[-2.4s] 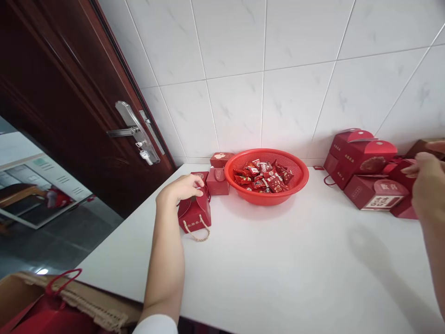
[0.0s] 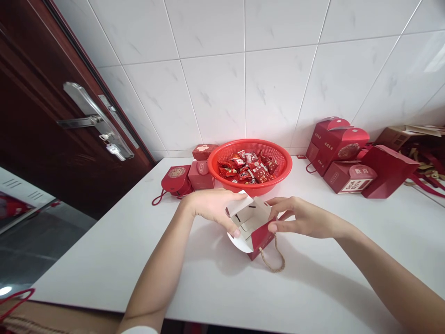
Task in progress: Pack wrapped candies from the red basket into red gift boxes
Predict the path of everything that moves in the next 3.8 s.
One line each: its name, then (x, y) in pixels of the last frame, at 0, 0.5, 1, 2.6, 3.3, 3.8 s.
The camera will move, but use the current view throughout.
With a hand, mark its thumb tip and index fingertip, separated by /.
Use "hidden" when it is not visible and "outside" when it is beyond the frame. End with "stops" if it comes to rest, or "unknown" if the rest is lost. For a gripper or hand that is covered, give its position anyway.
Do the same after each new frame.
red gift box with a tan rope handle: (253, 228) (258, 231) (253, 217) stops
handful of red and gold wrapped candies: hidden hidden hidden (271, 158) (251, 162) (253, 163)
left hand: (240, 239)/(248, 202) (237, 245)/(249, 211) (244, 230)/(239, 214) unknown
right hand: (266, 228)/(271, 235) (285, 249)/(265, 199) (267, 224)/(259, 190) (270, 149)/(269, 148) (257, 155)/(258, 154) (256, 153)/(262, 158)

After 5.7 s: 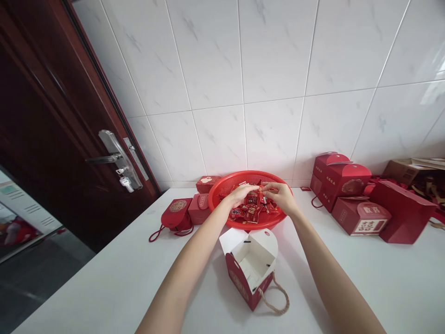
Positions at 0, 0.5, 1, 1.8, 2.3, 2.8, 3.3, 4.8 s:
handful of red and gold wrapped candies: (262, 193) (263, 193) (262, 194) (273, 188) (272, 188) (272, 189) (270, 189) (260, 278)
left hand: (260, 187)/(259, 189) (257, 193)/(262, 188) (253, 189)/(257, 183) (261, 210)/(273, 200) (264, 213)/(270, 207) (259, 199)/(260, 202) (259, 194)/(264, 193) (247, 242)/(246, 241)
right hand: (262, 191)/(262, 192) (264, 190)/(265, 188) (264, 190)/(266, 188) (272, 180)/(276, 180) (271, 179)/(275, 180) (271, 180)/(274, 178) (272, 180)/(274, 178) (252, 231)/(249, 236)

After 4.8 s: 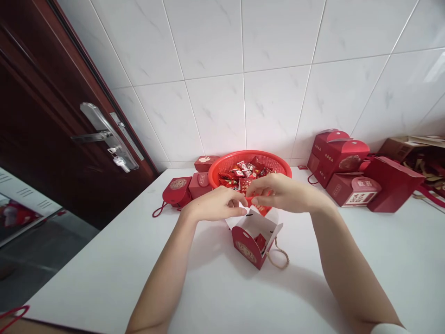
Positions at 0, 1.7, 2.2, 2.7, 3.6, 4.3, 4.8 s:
red gift box with a tan rope handle: (254, 239) (248, 243) (252, 240) (255, 243) (265, 232) (327, 218) (357, 189)
left hand: (248, 213)/(247, 212) (243, 241)/(237, 221) (246, 240)/(249, 226) (251, 244)/(252, 227) (265, 200)/(271, 181) (256, 187)/(254, 180) (249, 188)/(246, 186)
right hand: (254, 201)/(250, 207) (265, 225)/(251, 223) (280, 229)/(272, 226) (275, 228)/(280, 230) (267, 210)/(274, 206) (325, 165)/(335, 174) (349, 173)/(351, 169)

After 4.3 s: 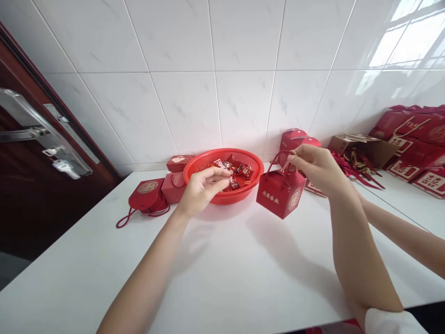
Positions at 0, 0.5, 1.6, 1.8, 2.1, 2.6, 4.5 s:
red gift box with a tan rope handle: (281, 191) (309, 177) stops
red gift box with red cord handles: (148, 197) (148, 197) (148, 197) (148, 197) (149, 198) (197, 215) (243, 237)
left hand: (232, 181)/(230, 176) (225, 184)/(223, 183) (144, 171)/(141, 164) unknown
right hand: (287, 158)/(295, 165) (307, 165)/(309, 162) (301, 156)/(309, 149) (288, 157)/(293, 147) (276, 162)/(280, 150) (233, 207)/(223, 203) (252, 249)/(261, 232)

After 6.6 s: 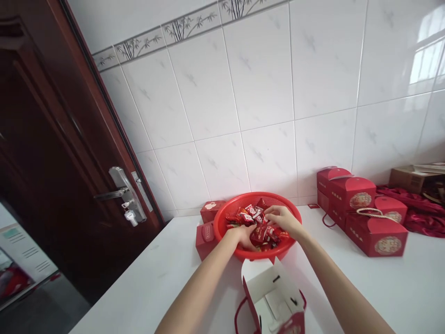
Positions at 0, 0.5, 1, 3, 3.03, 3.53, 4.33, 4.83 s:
handful of red wrapped candies: hidden hidden (272, 220) (272, 213) (272, 212) (270, 214) (271, 209) (274, 207)
left hand: (257, 259)/(259, 227) (262, 238)/(265, 232) (262, 219)/(257, 229) (257, 233)/(260, 222) (257, 233)/(260, 222) (257, 230)/(263, 224) (251, 207)/(254, 211) (252, 200)/(255, 200)
right hand: (266, 215)/(265, 216) (267, 215)/(265, 214) (268, 214)/(267, 213) (271, 208)/(271, 210) (271, 207)/(271, 210) (269, 208)/(271, 210) (271, 208)/(271, 206) (271, 205)/(275, 206)

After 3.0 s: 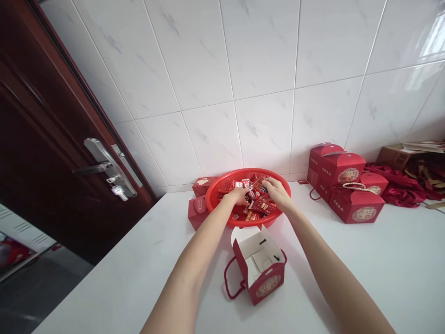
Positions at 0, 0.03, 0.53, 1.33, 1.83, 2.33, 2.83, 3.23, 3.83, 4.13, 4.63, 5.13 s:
handful of red wrapped candies: (261, 188) (261, 187) (259, 189) (261, 184) (263, 182) (270, 179) (267, 180) (271, 180) (271, 178) (271, 177) (269, 180) (262, 181)
red and white candy packet: hidden hidden hidden hidden hidden hidden hidden hidden (255, 193) (249, 187) (247, 198) (247, 198)
left hand: (246, 207)/(249, 197) (246, 207)/(249, 197) (246, 205)/(253, 199) (241, 184)/(244, 187) (242, 176)/(245, 177) (262, 188)/(264, 185) (260, 191)/(262, 193) (261, 214)/(270, 208) (253, 188)/(249, 194) (245, 178)/(242, 187) (245, 175)/(246, 176) (256, 179)/(252, 185)
right hand: (261, 183)/(260, 185) (260, 183)/(260, 185) (259, 183)/(260, 185) (260, 183)/(260, 182) (260, 180)/(264, 182) (263, 179)/(269, 177) (264, 177)/(267, 176) (266, 175)/(271, 176) (265, 175)/(270, 176) (265, 177)/(270, 175) (262, 178)/(266, 175) (254, 185)/(259, 180)

